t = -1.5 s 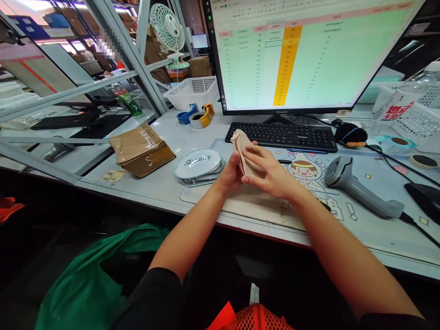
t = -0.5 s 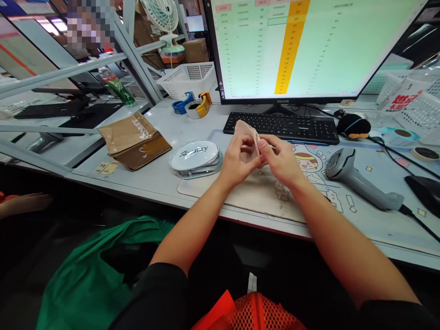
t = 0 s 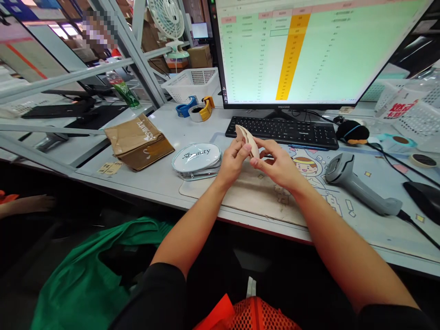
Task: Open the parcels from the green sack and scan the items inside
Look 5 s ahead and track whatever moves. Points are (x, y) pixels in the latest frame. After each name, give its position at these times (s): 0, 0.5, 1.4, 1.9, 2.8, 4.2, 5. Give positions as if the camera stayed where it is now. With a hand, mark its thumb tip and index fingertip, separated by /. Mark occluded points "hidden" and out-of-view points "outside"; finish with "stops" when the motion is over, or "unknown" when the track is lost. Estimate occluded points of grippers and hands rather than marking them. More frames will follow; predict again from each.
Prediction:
beige adhesive bra: (247, 143) (247, 145) (250, 140) (251, 139) (252, 144) (244, 147) (241, 173)
right hand: (250, 159)/(250, 138) (254, 152)/(250, 142) (256, 149)/(268, 157) (258, 151)/(261, 153) (260, 147)/(268, 154) (300, 132)/(300, 133) (302, 142)/(296, 138)

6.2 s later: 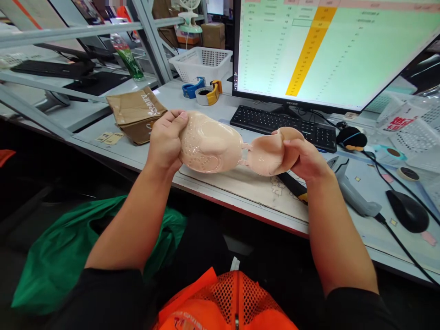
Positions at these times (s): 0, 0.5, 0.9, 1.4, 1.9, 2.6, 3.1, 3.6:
beige adhesive bra: (244, 152) (238, 151) (235, 150) (235, 153) (259, 138) (264, 148) (263, 154) (253, 160)
white oval Sbeauty zip pouch: hidden hidden hidden hidden hidden (207, 142) (236, 155) (238, 156)
right hand: (281, 142)/(277, 137) (287, 135)/(273, 135) (288, 130)/(273, 137) (274, 133)/(263, 141) (262, 139)/(253, 133) (279, 139)/(280, 136) (269, 140)/(265, 141) (259, 144)/(253, 144)

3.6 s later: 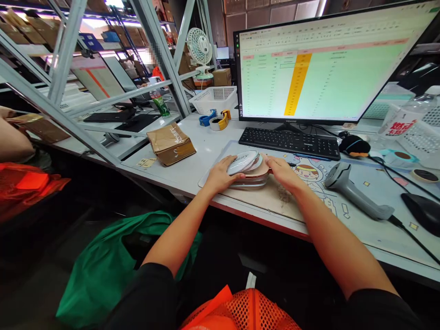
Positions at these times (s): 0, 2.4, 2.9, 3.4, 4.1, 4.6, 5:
white oval Sbeauty zip pouch: (246, 169) (218, 271) (215, 284) (231, 258) (225, 232) (238, 255) (233, 287)
left hand: (245, 175)/(237, 157) (196, 287)/(220, 254) (216, 307)/(225, 282) (207, 255)/(222, 244) (233, 257)/(234, 229) (225, 279)/(243, 268) (207, 311)/(223, 245)

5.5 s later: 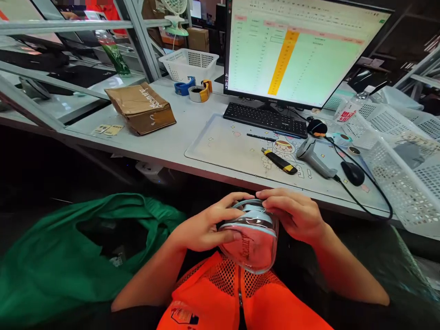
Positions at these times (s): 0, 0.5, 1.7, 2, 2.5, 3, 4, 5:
white oval Sbeauty zip pouch: (249, 236) (243, 223) (243, 222) (242, 199) (257, 156) stops
left hand: (243, 241)/(256, 226) (237, 238)/(229, 210) (232, 220)/(228, 180) (237, 178)/(230, 158) (235, 141)/(226, 145) (248, 113)/(242, 107) (246, 120)/(239, 113) (246, 120)/(241, 114)
right hand: (268, 210)/(262, 210) (264, 213)/(257, 212) (267, 203)/(260, 203) (284, 165)/(278, 156) (341, 166)/(344, 161) (343, 170)/(346, 165) stops

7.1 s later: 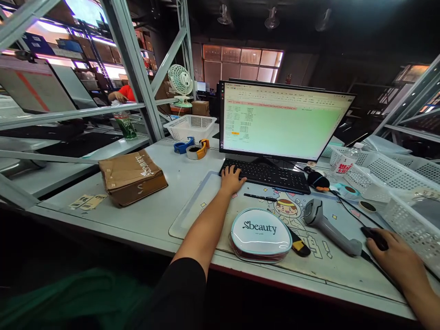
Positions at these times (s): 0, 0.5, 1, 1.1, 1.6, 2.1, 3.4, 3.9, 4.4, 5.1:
white oval Sbeauty zip pouch: (261, 234) (261, 234) (261, 234) (261, 234) (261, 234) (261, 234) outside hidden hidden hidden
gray barcode scanner: (329, 228) (329, 228) (329, 228) (329, 228) (329, 228) (329, 228) (329, 228) (329, 228) (329, 228) (317, 218)
black computer mouse: (375, 238) (376, 238) (374, 239) (374, 237) (373, 236) (372, 236) (383, 243) stops
left hand: (245, 178)/(240, 172) (245, 177)/(240, 171) (245, 178)/(241, 170) (244, 178)/(242, 171) (244, 178)/(242, 172) (244, 174)/(242, 169) outside unknown

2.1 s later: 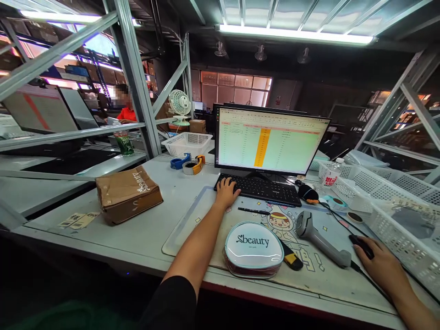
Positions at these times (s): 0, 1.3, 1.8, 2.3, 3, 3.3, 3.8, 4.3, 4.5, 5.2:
white oval Sbeauty zip pouch: (254, 248) outside hidden hidden hidden hidden hidden hidden hidden hidden
brown cardboard parcel box: (129, 194) (129, 194) (129, 194) (129, 194) (130, 193) (162, 202) (162, 200) (166, 205) (165, 204) (161, 202)
gray barcode scanner: (319, 239) (319, 239) (319, 239) (319, 239) (310, 231) (314, 232) (312, 232) stops
black computer mouse: (362, 247) (372, 253) stops
left hand: (239, 188)/(237, 183) outside unknown

